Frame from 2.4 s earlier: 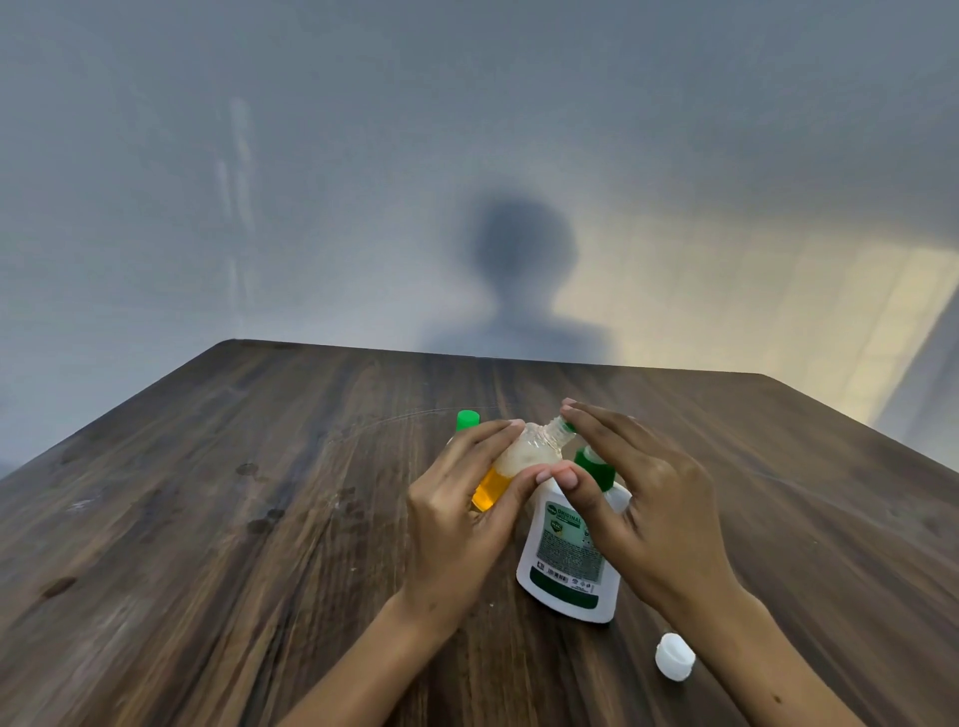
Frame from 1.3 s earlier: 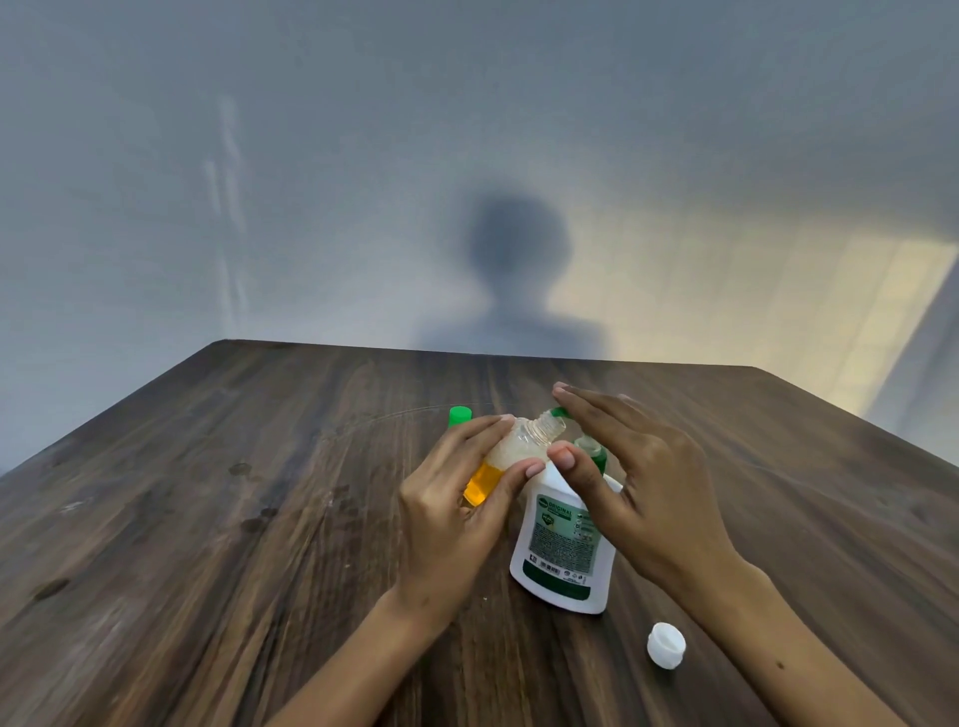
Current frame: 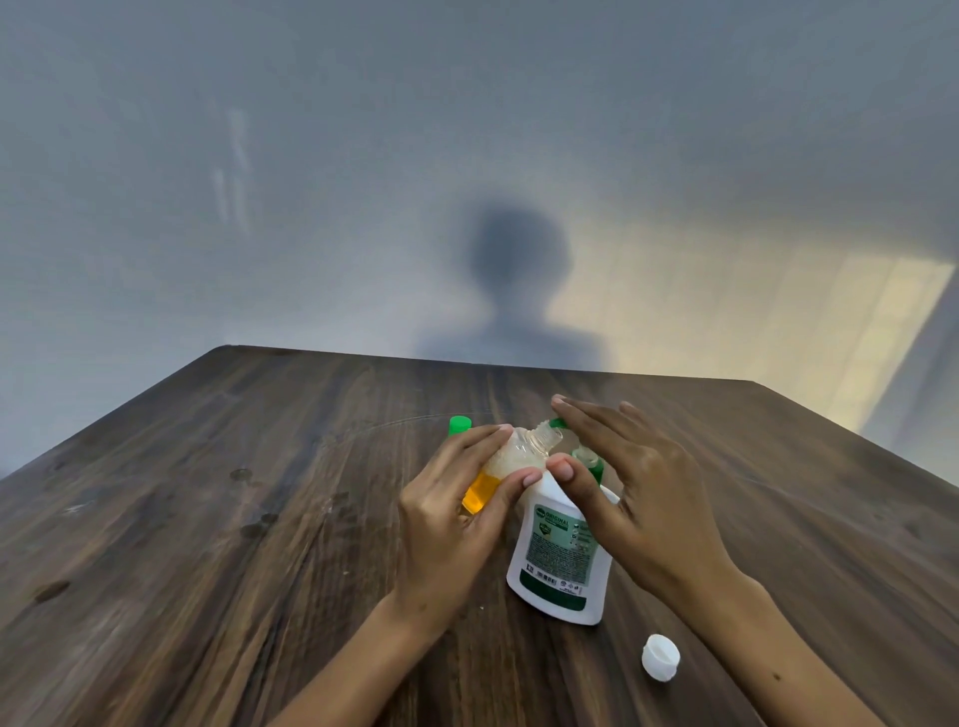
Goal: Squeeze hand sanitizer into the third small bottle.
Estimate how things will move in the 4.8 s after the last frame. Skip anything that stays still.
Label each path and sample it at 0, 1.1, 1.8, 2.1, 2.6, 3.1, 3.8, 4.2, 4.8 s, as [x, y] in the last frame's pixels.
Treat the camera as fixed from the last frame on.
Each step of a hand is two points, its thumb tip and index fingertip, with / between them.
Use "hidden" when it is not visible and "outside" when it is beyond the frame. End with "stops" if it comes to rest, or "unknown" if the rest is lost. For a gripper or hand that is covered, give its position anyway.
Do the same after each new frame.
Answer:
right hand: [554, 445]/[548, 402] [535, 451]/[540, 412] [540, 458]/[549, 404] [537, 459]/[545, 413] [538, 466]/[547, 413] [534, 462]/[547, 413] [539, 459]/[547, 403] [537, 465]/[551, 401] [537, 457]/[544, 407]

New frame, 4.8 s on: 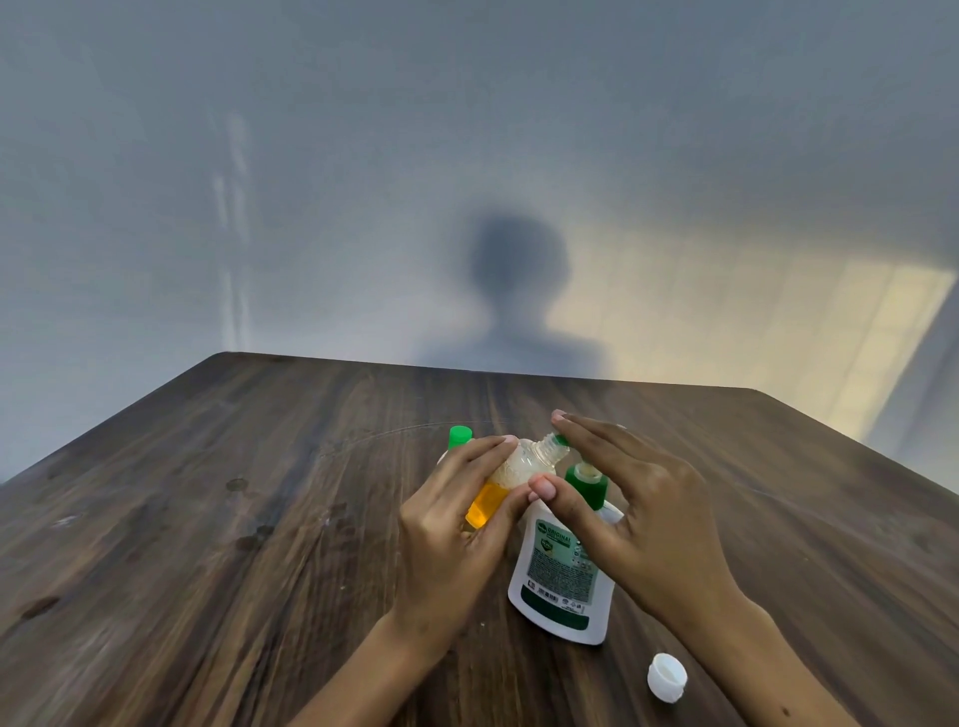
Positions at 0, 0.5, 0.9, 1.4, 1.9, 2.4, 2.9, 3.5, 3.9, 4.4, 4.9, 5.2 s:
right hand: [540, 471]/[547, 418] [543, 475]/[545, 424] [565, 461]/[549, 421] [556, 466]/[548, 423] [559, 466]/[551, 418] [543, 476]/[547, 429] [548, 478]/[549, 420] [563, 460]/[557, 415] [551, 467]/[548, 427] [549, 468]/[546, 425] [539, 477]/[548, 425] [540, 468]/[545, 424]

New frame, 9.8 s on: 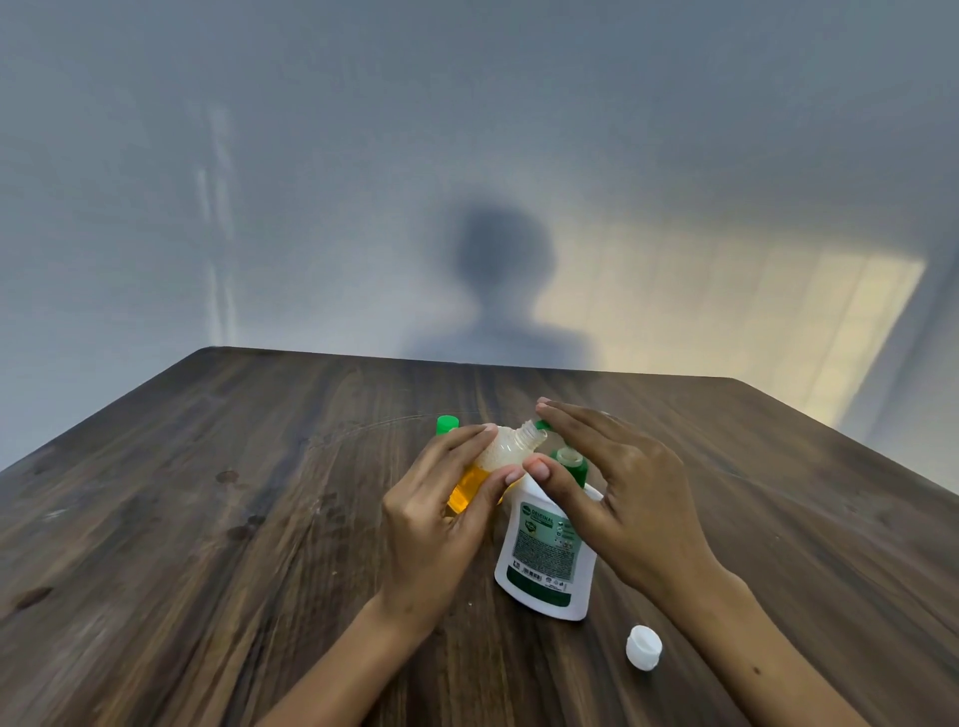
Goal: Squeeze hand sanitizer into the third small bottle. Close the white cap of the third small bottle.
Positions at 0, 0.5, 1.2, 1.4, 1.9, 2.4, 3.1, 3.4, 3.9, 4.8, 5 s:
small clear bottle of amber liquid: [493, 460] [495, 461] [494, 459] [494, 460] [496, 461] [495, 460] [490, 455] [476, 466] [466, 638] [498, 677] [503, 679]
white sanitizer bottle with green pump: [547, 540] [546, 539] [547, 540] [547, 539] [549, 538] [549, 538] [551, 537] [570, 540] stops
left hand: [507, 468]/[490, 430] [507, 470]/[492, 430] [507, 469]/[490, 429] [509, 470]/[492, 430] [508, 469]/[491, 432] [506, 468]/[491, 430] [504, 460]/[488, 425] [487, 462]/[471, 429] [475, 629]/[448, 573] [530, 707]/[495, 609] [536, 710]/[500, 611]
right hand: [530, 448]/[531, 409] [525, 457]/[528, 414] [531, 450]/[533, 406] [526, 456]/[531, 409] [535, 446]/[535, 405] [535, 445]/[533, 408] [537, 454]/[539, 389] [604, 483]/[615, 414] [512, 666]/[500, 582] [622, 664]/[605, 613] [634, 663]/[625, 621]

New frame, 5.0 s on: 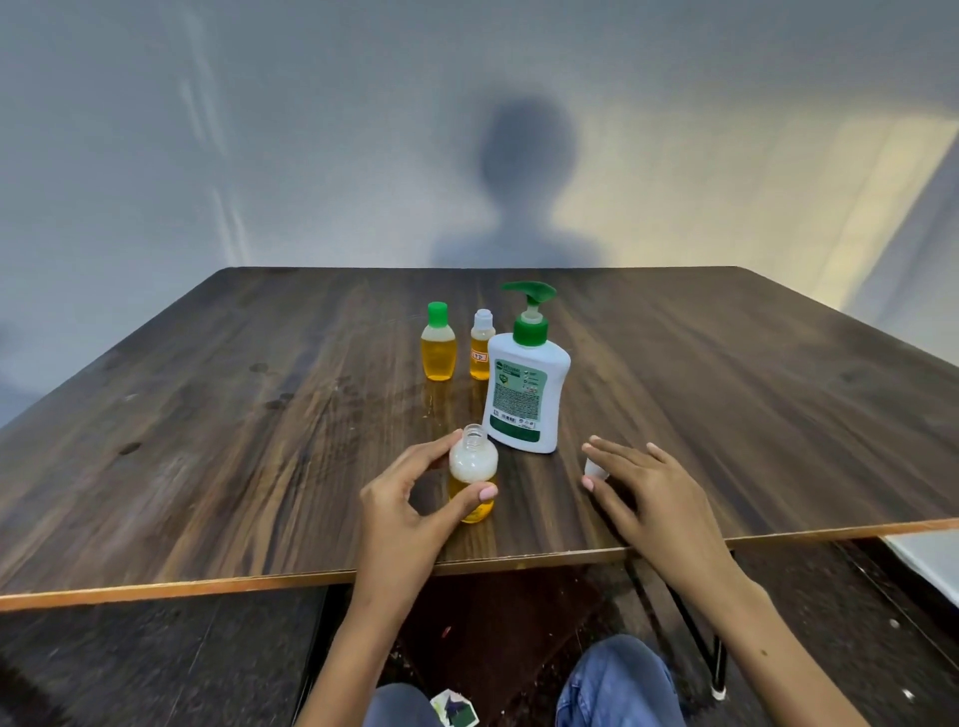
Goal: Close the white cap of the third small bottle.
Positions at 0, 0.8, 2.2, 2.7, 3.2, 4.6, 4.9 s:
white bottle cap: [595, 469] [477, 406] [471, 425] stops
right hand: [588, 477]/[584, 451] [483, 421]/[486, 387] [464, 435]/[467, 414] [479, 426]/[467, 405] [485, 430]/[465, 408] [474, 439]/[458, 399] [472, 438]/[464, 403]

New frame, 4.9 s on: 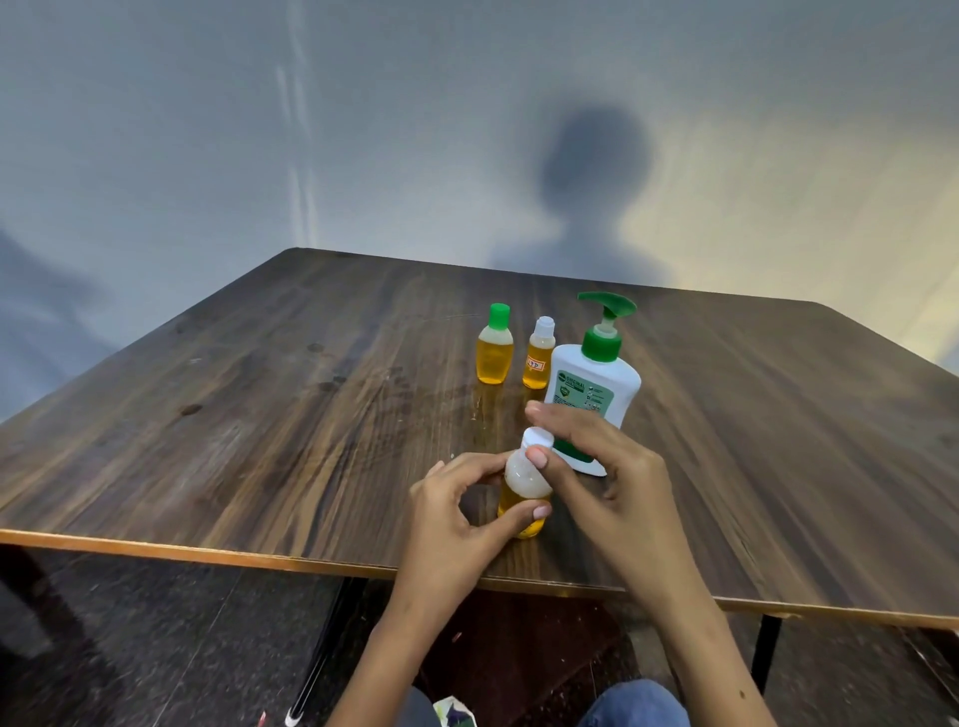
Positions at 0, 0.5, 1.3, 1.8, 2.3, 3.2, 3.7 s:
small clear bottle of amber liquid: [526, 489] [526, 488] [529, 488] [471, 430] [444, 347] stops
white bottle cap: [536, 441] [534, 442] [531, 446] [475, 386] [446, 314] [450, 308] [450, 308]
white sanitizer bottle with green pump: [590, 391] [590, 391] [590, 391] [590, 391] [590, 391] [589, 397] [614, 353]
left hand: [552, 498]/[531, 451] [560, 501]/[538, 455] [561, 500]/[537, 461] [495, 440]/[472, 403] [454, 359]/[436, 328] [460, 426]/[458, 389] [456, 427]/[446, 380]
right hand: [533, 452]/[527, 412] [538, 456]/[522, 420] [538, 461]/[518, 427] [534, 442]/[535, 389] [520, 445]/[518, 396] [593, 420]/[617, 383] [625, 369]/[639, 340]

